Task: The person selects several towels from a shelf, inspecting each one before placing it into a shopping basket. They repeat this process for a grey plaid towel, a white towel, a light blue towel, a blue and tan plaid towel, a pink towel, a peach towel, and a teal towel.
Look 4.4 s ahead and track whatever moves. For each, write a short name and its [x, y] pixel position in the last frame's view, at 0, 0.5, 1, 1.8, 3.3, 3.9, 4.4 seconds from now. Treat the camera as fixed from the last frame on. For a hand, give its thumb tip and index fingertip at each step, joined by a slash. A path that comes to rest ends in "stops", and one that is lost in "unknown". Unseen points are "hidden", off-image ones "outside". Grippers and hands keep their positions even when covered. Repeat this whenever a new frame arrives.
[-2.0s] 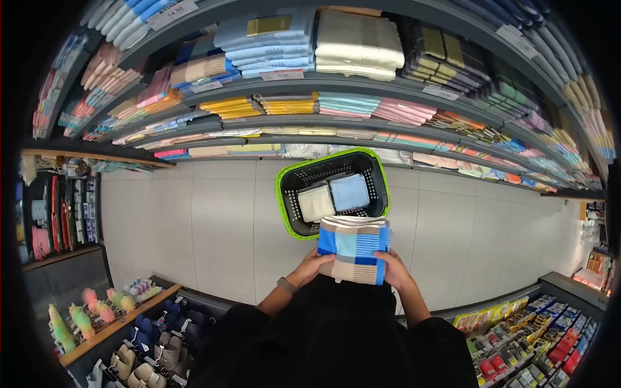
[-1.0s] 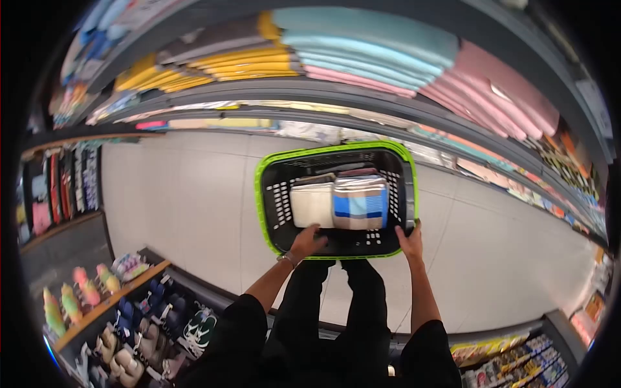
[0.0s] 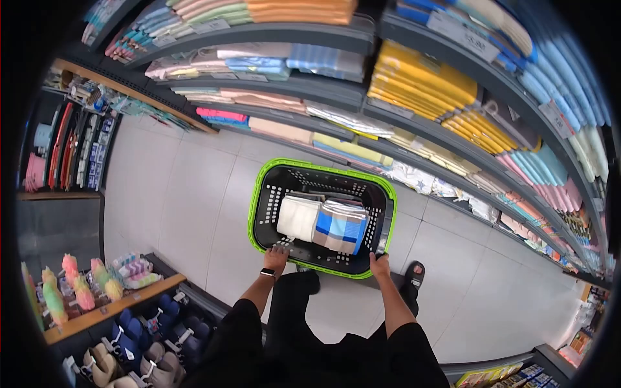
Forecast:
black shopping basket with green rim: [323, 219] [268, 195] stops
pink towel: [309, 1] [309, 1] [309, 1] [322, 9] [348, 172] [416, 288] [407, 271]
left hand: [286, 255]/[288, 251] [228, 264]/[234, 259] [236, 254]/[241, 248] outside [145, 13]/outside outside outside
right hand: [370, 252]/[385, 255] [369, 287]/[367, 290] [391, 299]/[388, 301] [391, 282]/[388, 277] [488, 191]/[396, 90] [457, 363]/[456, 311] [457, 344]/[454, 291]

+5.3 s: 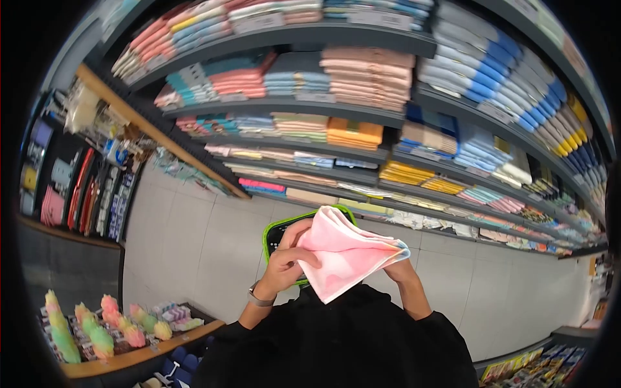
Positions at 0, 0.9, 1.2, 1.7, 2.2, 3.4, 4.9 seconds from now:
pink towel: [346, 253] [268, 238] [268, 243] [277, 252] [270, 263] [295, 259] [295, 259]
left hand: [314, 263]/[319, 264] [192, 244]/[194, 233] [208, 238]/[208, 229] [216, 236]/[219, 228] [221, 245]/[219, 237] [292, 269]/[292, 259] [285, 120]/[283, 113]
right hand: [369, 260]/[365, 238] [231, 243]/[234, 234] [232, 253]/[236, 242] [249, 254]/[253, 245] [255, 262]/[259, 254] [340, 266]/[337, 269] [355, 265]/[354, 267]

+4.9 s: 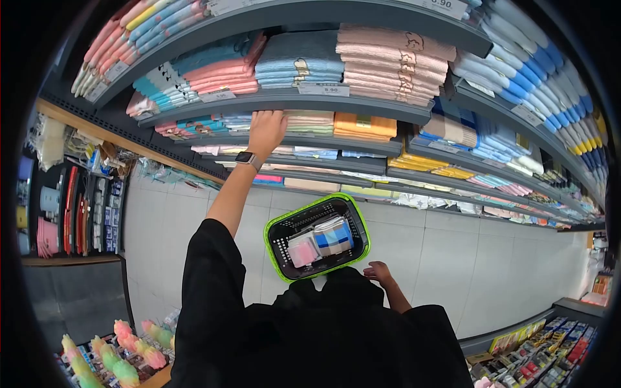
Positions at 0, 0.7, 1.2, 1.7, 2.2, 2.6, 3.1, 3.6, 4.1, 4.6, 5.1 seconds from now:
peach panda towel: hidden hidden hidden hidden [287, 133] [286, 216] [246, 234] [225, 236] [268, 276] [296, 292] [260, 291]
left hand: [285, 118]/[281, 109] [230, 145]/[229, 125] [281, 124]/[276, 115] [286, 114]/[286, 108] [269, 147]/[275, 137] [257, 227]/[256, 209] [225, 231]/[233, 223] [207, 237]/[217, 222] [245, 278]/[250, 256] [272, 289]/[275, 273] [232, 282]/[234, 262]
right hand: [370, 263]/[368, 264] [330, 280]/[328, 280] [325, 295]/[323, 292] [337, 287]/[334, 285] [323, 162]/[298, 154] [310, 210]/[294, 200] [284, 236]/[266, 227] [231, 251]/[237, 233] [286, 290]/[286, 272] [323, 301]/[323, 282] [290, 294]/[289, 275]

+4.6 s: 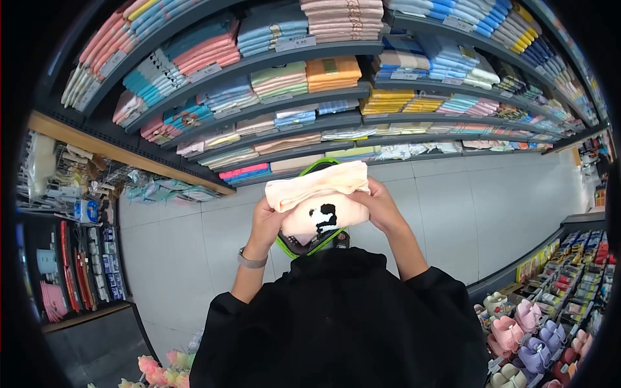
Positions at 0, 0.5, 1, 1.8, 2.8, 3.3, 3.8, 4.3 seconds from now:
peach panda towel: [318, 199] [284, 201] [309, 195] [291, 214] [252, 198] [241, 186] [256, 189] [250, 206]
left hand: [294, 206]/[293, 189] [253, 194]/[252, 176] [318, 260]/[332, 243] [274, 223]/[260, 191] [258, 223]/[244, 203] [237, 213]/[229, 193] [215, 207]/[218, 190] [232, 217]/[230, 200]
right hand: [348, 194]/[341, 180] [314, 195]/[308, 181] [305, 161]/[296, 172] [295, 157]/[283, 179] [268, 187]/[263, 181] [265, 190]/[264, 179] [270, 193]/[272, 175] [265, 209]/[266, 199]

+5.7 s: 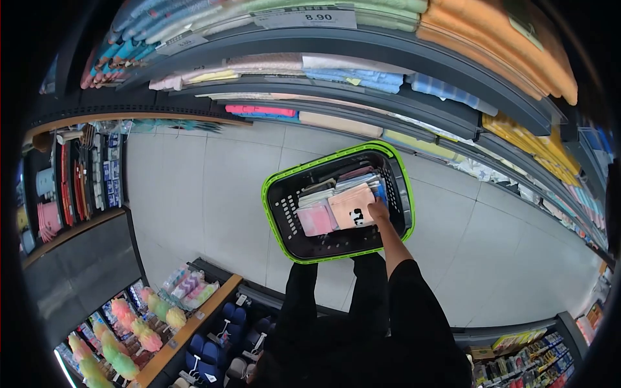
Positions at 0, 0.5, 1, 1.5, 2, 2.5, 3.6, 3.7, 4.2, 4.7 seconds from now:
peach panda towel: [353, 207] [353, 228] stops
light blue towel with orange pattern: hidden hidden hidden [136, 13] [129, 11] [49, 182] outside outside outside outside
left hand: [266, 336]/[269, 336] [256, 331]/[261, 329] [108, 187]/[103, 172] [121, 34]/[130, 9] [112, 18]/[119, 8] [62, 245]/[37, 231] [79, 345]/[82, 330] [72, 343]/[78, 331] [66, 340]/[67, 326] [85, 371]/[67, 329]
right hand: [370, 205]/[376, 198] [377, 235]/[378, 233] [340, 270]/[341, 267] [328, 313]/[327, 306] [316, 290]/[312, 280] [81, 153]/[57, 139] outside outside outside outside

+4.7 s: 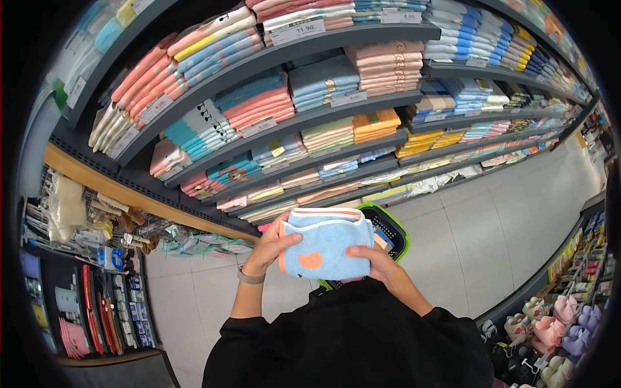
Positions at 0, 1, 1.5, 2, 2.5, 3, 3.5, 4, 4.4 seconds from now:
light blue towel with orange pattern: [326, 244] [331, 234] [330, 237] [323, 249] [320, 240] [345, 239] [377, 241] [379, 239] [364, 245]
left hand: [299, 238]/[300, 211] [297, 268]/[319, 262] [300, 239]/[299, 208] [299, 226]/[295, 207] [294, 242]/[299, 237] [311, 236]/[313, 246] [345, 245]/[343, 247] [348, 238]/[348, 230] [324, 238]/[329, 228]
right hand: [353, 248]/[342, 236] [349, 237]/[351, 221] [345, 250]/[343, 231] [350, 249]/[338, 235] [347, 239]/[342, 227] [382, 227]/[368, 224] [406, 222]/[392, 226] [408, 224]/[393, 228] [393, 231]/[379, 231]

